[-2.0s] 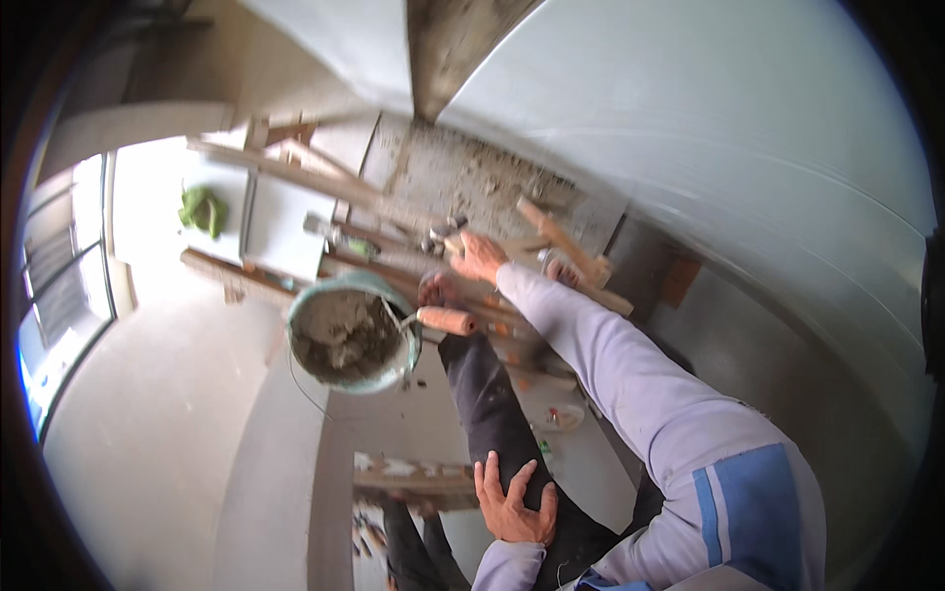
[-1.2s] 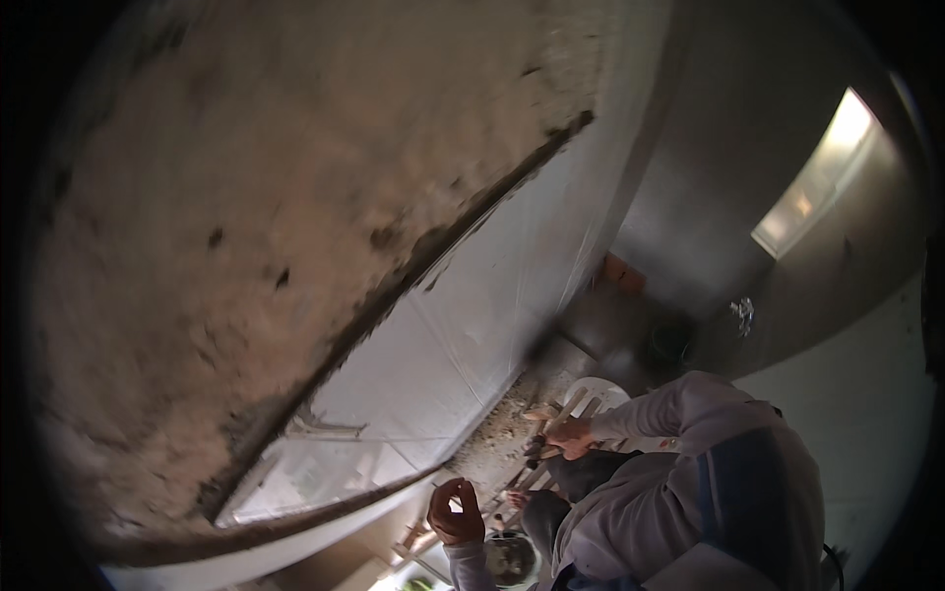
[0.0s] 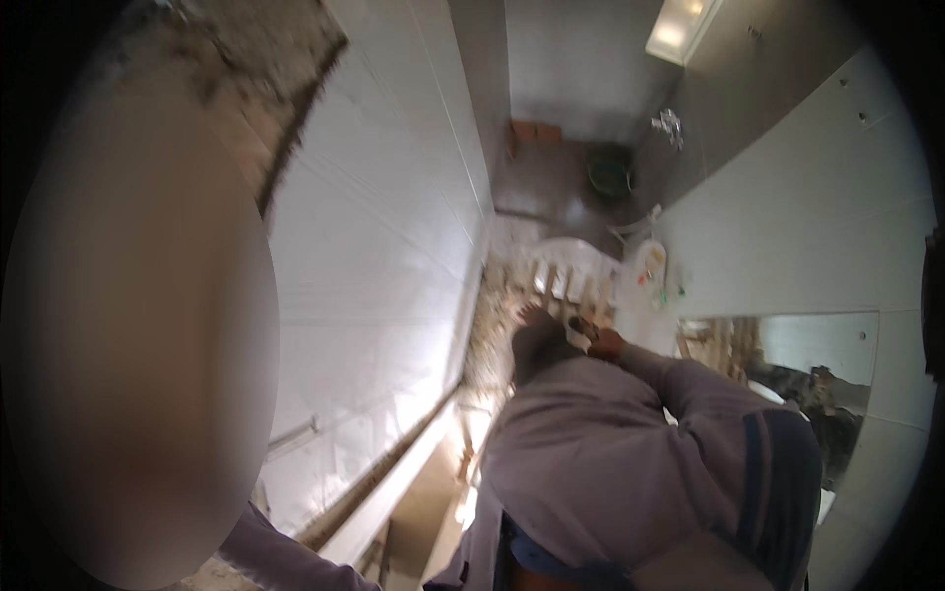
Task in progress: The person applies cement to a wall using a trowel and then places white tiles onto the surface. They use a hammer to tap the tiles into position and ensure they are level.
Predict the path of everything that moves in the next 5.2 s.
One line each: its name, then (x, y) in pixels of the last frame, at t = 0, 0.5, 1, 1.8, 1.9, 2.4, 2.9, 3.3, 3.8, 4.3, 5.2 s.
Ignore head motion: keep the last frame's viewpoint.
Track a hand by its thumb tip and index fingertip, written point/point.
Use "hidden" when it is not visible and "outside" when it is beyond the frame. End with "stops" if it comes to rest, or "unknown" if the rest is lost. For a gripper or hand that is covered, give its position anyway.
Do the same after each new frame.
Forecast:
ball-peen hammer with wooden handle: (600, 340) (561, 241) (594, 295) (616, 365) (615, 360) (615, 351) (615, 360) (613, 358) (602, 271) (554, 74) outside
left hand: (139, 427)/(75, 456) (107, 348)/(64, 347) outside outside outside outside outside outside outside outside outside
right hand: (585, 350)/(592, 345) (535, 228)/(541, 228) (581, 301)/(586, 299) (602, 370)/(609, 368) (600, 365)/(607, 363) (601, 356)/(608, 356) (602, 364)/(608, 361) (602, 363)/(608, 361) (587, 259)/(589, 261) (545, 61)/(533, 61) outside

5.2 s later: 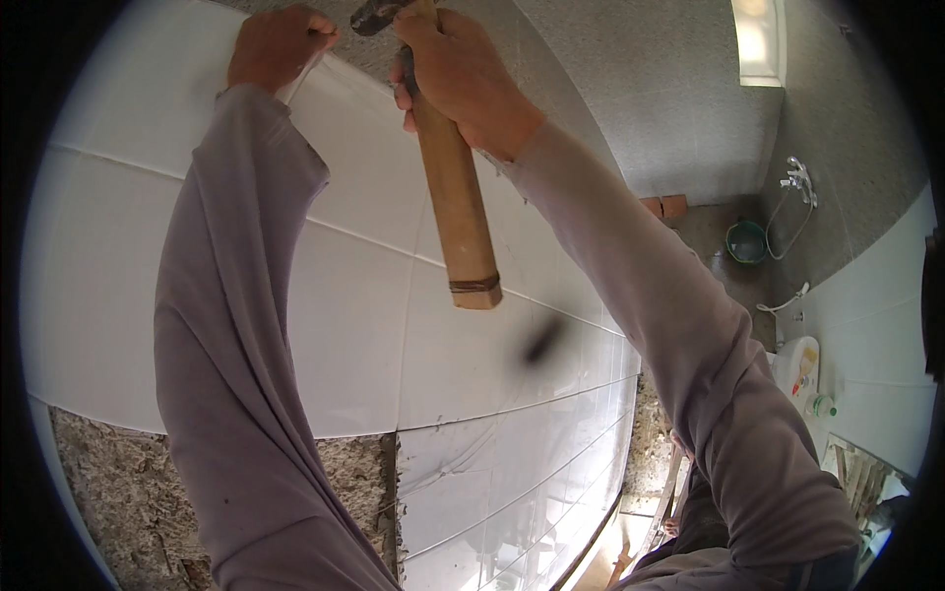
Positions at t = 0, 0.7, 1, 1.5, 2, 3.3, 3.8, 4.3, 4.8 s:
ball-peen hammer with wooden handle: (443, 148) (424, 131) (412, 130) (407, 130) (417, 121) (409, 139) (450, 137) (625, 266) (601, 269)
right hand: (406, 28)/(403, 49) outside/(375, 17) outside/(378, 24) (380, 6)/(380, 34) outside/(398, 5) (380, 11)/(378, 38) outside/(418, 25) (630, 186)/(620, 200) (596, 195)/(587, 208)

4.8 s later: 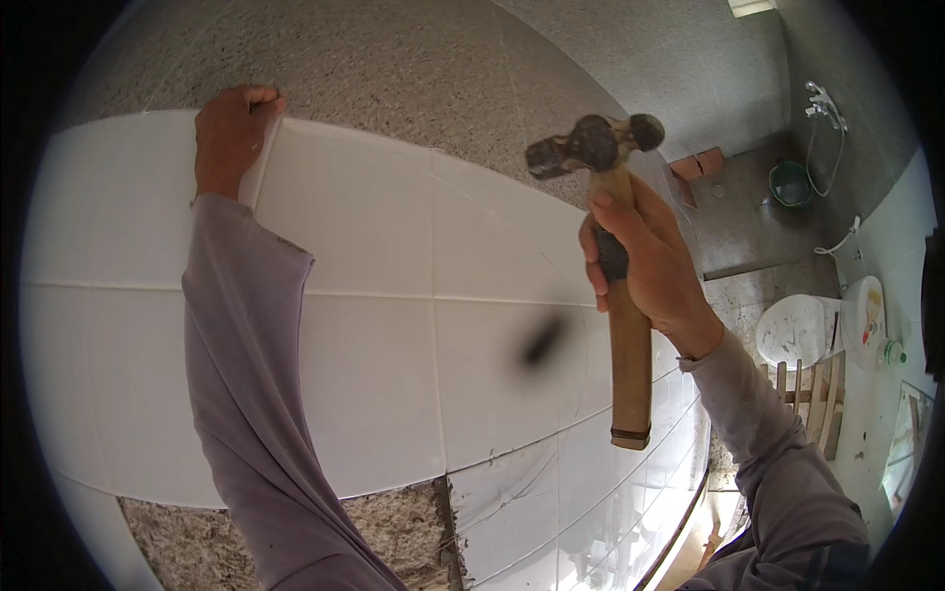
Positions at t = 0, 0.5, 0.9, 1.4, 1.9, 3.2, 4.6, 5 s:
ball-peen hammer with wooden handle: (623, 281) (435, 209) (371, 180) (380, 175) (379, 173) (380, 181) (370, 179) (373, 172)
right hand: (599, 195)/(594, 211) (357, 90)/(374, 112) (297, 92)/(312, 107) (298, 67)/(315, 83) (304, 65)/(320, 85) (298, 65)/(310, 84) (287, 79)/(307, 95) (298, 57)/(314, 84)

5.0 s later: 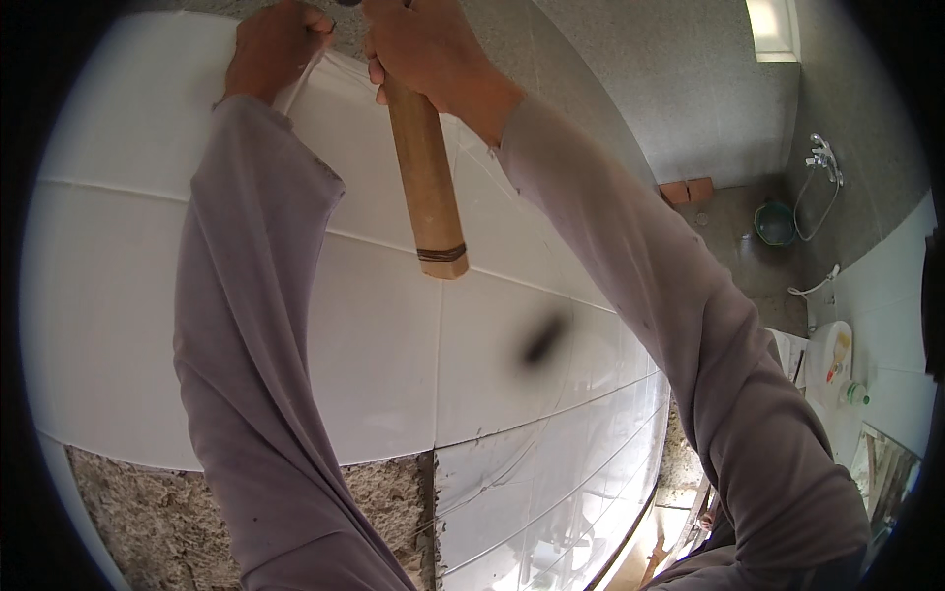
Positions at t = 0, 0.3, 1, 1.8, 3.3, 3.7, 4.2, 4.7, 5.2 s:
ball-peen hammer with wooden handle: (415, 121) (412, 125) (475, 131) (435, 128) (420, 126) (423, 137) (411, 133) stops
right hand: outside/(377, 19) outside/(376, 24) outside/(426, 18) (393, 3)/(392, 30) (362, 3)/(371, 31) (372, 8)/(376, 37) (375, 10)/(374, 37) (370, 10)/(371, 34) (367, 18)/(371, 43)

